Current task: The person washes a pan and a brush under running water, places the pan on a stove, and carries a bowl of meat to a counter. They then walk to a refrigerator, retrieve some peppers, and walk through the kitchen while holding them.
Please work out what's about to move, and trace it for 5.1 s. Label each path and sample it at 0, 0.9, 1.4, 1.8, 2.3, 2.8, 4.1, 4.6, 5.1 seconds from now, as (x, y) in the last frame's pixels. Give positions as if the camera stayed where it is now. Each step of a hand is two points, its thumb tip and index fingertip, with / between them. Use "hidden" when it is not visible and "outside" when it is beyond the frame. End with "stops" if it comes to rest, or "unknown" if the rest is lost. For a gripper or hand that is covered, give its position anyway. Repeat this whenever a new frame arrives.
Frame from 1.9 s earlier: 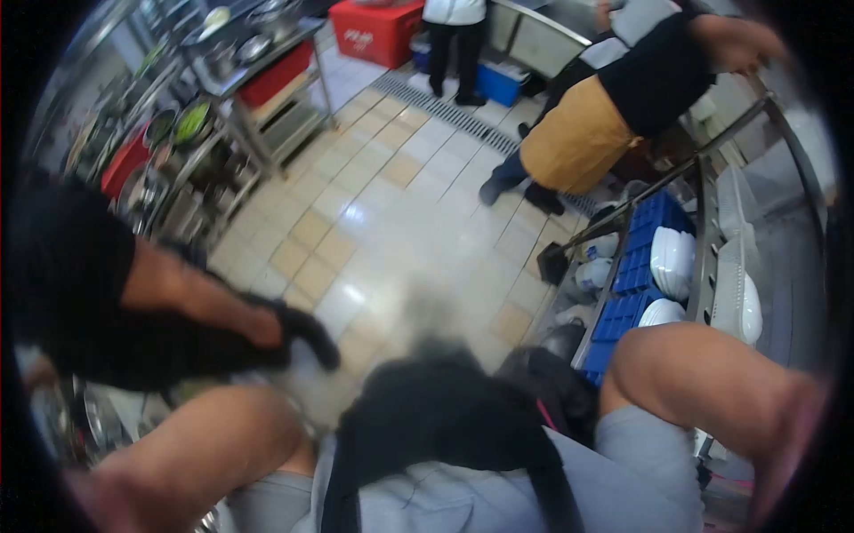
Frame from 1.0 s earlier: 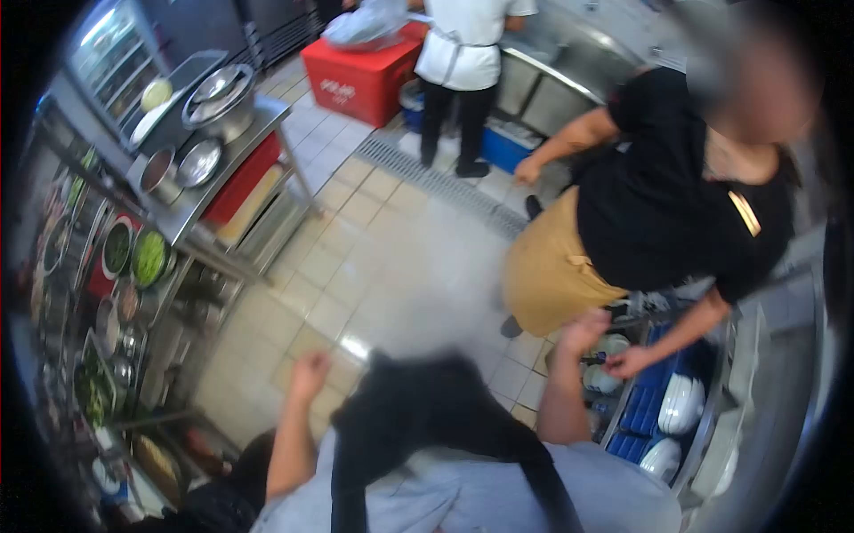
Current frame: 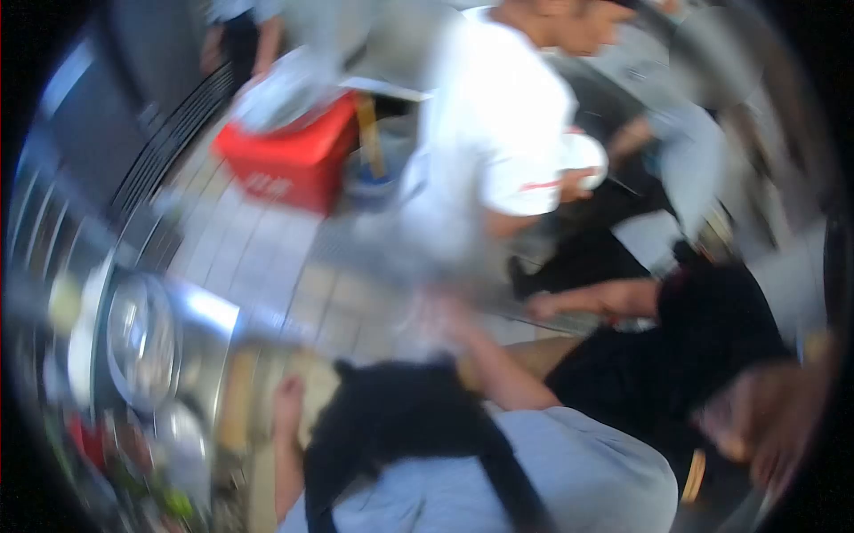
left hand: (299, 379)/(297, 373) (254, 284)/(255, 282) (254, 287)/(253, 285) (258, 284)/(253, 284) (244, 250)/(242, 251) (192, 191)/(192, 195) (168, 171)/(170, 172) (169, 124)/(172, 122) (200, 77)/(204, 77)
right hand: (421, 309)/(419, 306) (445, 327)/(443, 325) (512, 338)/(513, 325) (453, 292)/(455, 292) (349, 173)/(351, 177) (350, 173)/(354, 178) (241, 168)/(251, 172) (230, 146)/(237, 152) (227, 117)/(228, 122)

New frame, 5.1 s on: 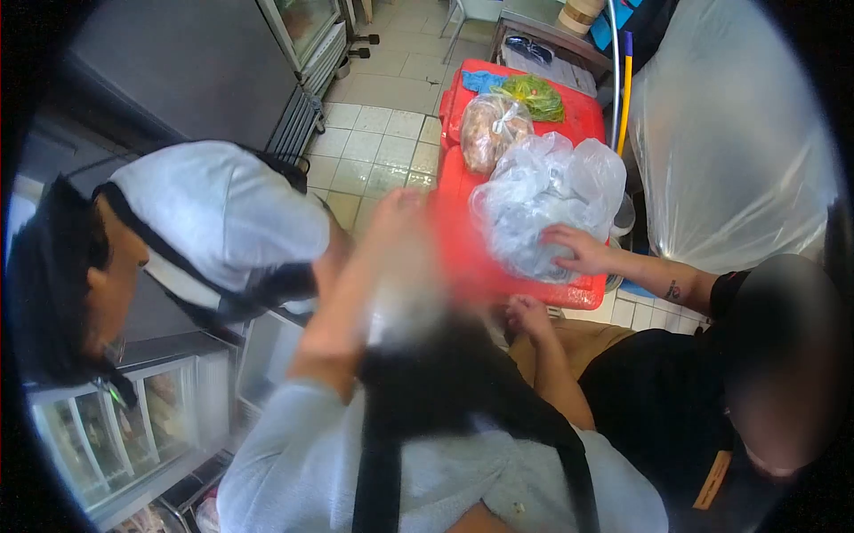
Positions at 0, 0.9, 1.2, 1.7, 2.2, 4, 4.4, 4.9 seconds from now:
glass refrigerator door: (304, 24) (304, 24) (304, 24) (304, 24) (304, 24) outside outside outside
left hand: (420, 199)/(418, 189) (343, 178)/(338, 181) (216, 63)/(185, 62) (196, 59)/(158, 65) (252, 106)/(235, 121) (302, 166)/(296, 169) (294, 144)/(288, 144) (297, 120)/(295, 114)
right hand: (513, 294)/(509, 296) (499, 204)/(486, 189) (453, 134)/(457, 140) (370, 53)/(371, 56) outside outside outside outside

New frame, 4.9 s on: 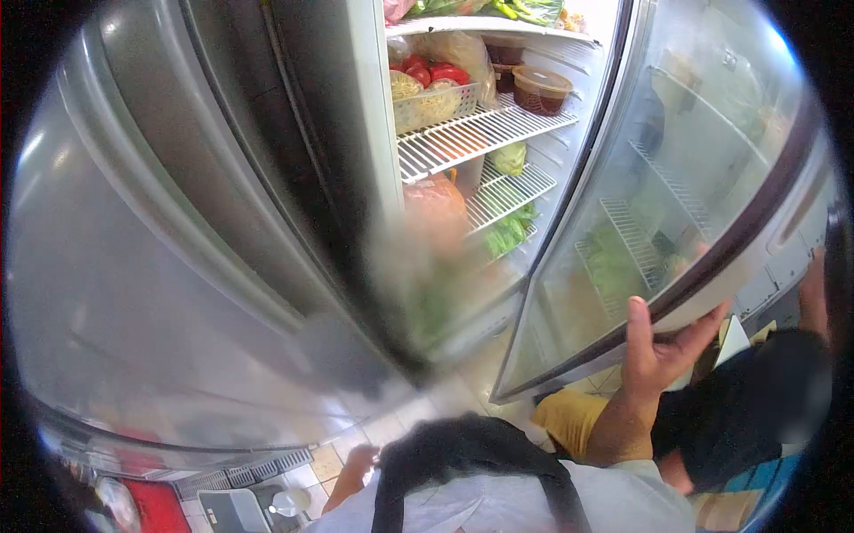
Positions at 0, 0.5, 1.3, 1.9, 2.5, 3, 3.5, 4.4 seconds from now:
glass refrigerator door: (660, 207) (672, 176) stops
orange-red pepper: hidden hidden (440, 73) (459, 202) (415, 316) (408, 330) (410, 314) (402, 336)
short red pepper: hidden hidden hidden hidden (452, 73) (453, 70) (458, 172) (409, 315)
left hand: (372, 458)/(376, 446) (352, 451)/(349, 442) (400, 475)/(395, 472) (434, 347)/(392, 310) (427, 307)/(399, 291) (420, 320)/(396, 306) (398, 307)/(404, 285) (407, 323)/(386, 300)
right hand: (646, 300)/(718, 269) (509, 148)/(509, 135) (453, 79)/(449, 66) (472, 213)/(451, 201) (457, 82)/(458, 79) (460, 72)/(461, 60) (476, 171)/(461, 156) (459, 54)/(462, 59)

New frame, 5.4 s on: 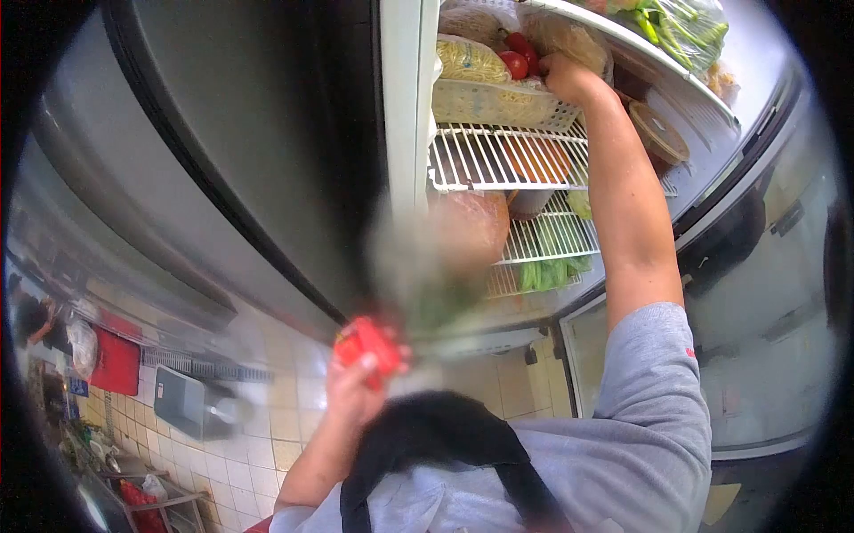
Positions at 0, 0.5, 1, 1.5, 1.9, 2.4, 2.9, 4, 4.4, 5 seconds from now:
orange-red pepper: (355, 358) (350, 364) (343, 358) (350, 361) (346, 371) (332, 388) (308, 412) (472, 361) (446, 400) (484, 406)
short red pepper: (378, 345) (372, 350) (366, 344) (371, 347) (368, 356) (350, 374) (325, 397) (483, 340) (458, 378) (492, 383)
round red tomato: (512, 64) (512, 64) (512, 64) (512, 64) (512, 64) (512, 64) (512, 64) (522, 66) (533, 62) (516, 70)
left hand: (373, 351)/(365, 317) (368, 358)/(359, 324) (361, 353)/(354, 320) (366, 354)/(358, 321) (361, 364)/(352, 333) (343, 382)/(335, 349) (317, 407)/(311, 371) (480, 345)/(467, 323) (455, 387)/(441, 361) (492, 393)/(471, 369)
right hand: (554, 71)/(542, 67) (534, 66)/(533, 62) (537, 59)/(531, 60) (516, 71)/(516, 67) (518, 70)/(512, 62) (541, 46)/(542, 35) (550, 77)/(550, 73) (535, 71)/(539, 53) (551, 50)/(552, 50) (546, 48)/(538, 37)

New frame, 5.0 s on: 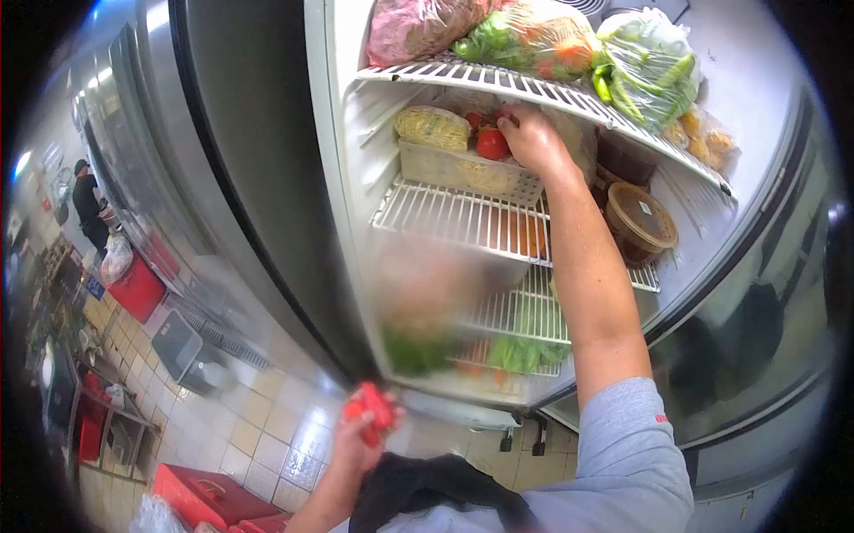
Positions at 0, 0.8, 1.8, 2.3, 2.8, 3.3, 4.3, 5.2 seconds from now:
orange-red pepper: (362, 420) (287, 425) (274, 441) (287, 452) (301, 462) (308, 446) (391, 395) (389, 401)
short red pepper: (378, 405) (297, 412) (282, 429) (294, 438) (308, 447) (315, 427) (406, 376) (411, 390)
long red pepper with green stem: hidden hidden hidden hidden hidden (565, 135) (484, 332) (426, 393)
left hand: (370, 410)/(369, 387) (287, 416)/(285, 396) (273, 431)/(271, 411) (285, 443)/(282, 422) (299, 452)/(296, 429) (308, 437)/(305, 411) (370, 374)/(400, 354) (403, 395)/(407, 376)
right hand: (500, 120)/(503, 111) (474, 115)/(478, 100) (496, 118)/(501, 120) (521, 149)/(510, 129) (510, 139)/(513, 121) (581, 137)/(583, 128) (510, 349)/(511, 327) (419, 399)/(411, 364)

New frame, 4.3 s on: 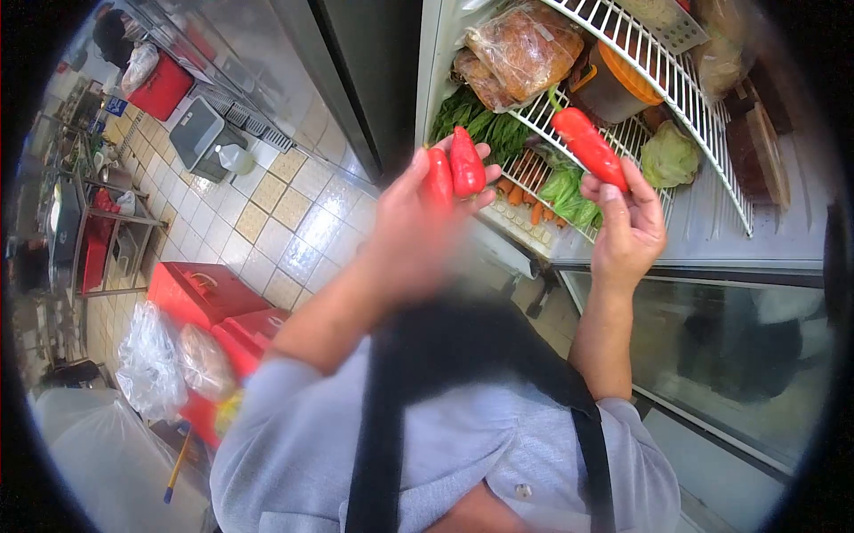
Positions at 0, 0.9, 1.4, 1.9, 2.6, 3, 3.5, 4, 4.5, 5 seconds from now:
orange-red pepper: (436, 181) (431, 189) (460, 135) (354, 203) (327, 198) hidden hidden hidden hidden (370, 52)
short red pepper: (466, 163) (467, 182) outside hidden hidden hidden hidden hidden hidden hidden
long red pepper with green stem: (590, 147) (489, 192) outside hidden hidden hidden hidden hidden hidden hidden
left hand: (418, 143)/(464, 133) (454, 186)/(464, 164) (500, 114)/(513, 69) (366, 179)/(377, 151) (334, 172)/(338, 144) unknown
right hand: (614, 184)/(623, 158) (474, 198)/(482, 144) outside outside unknown

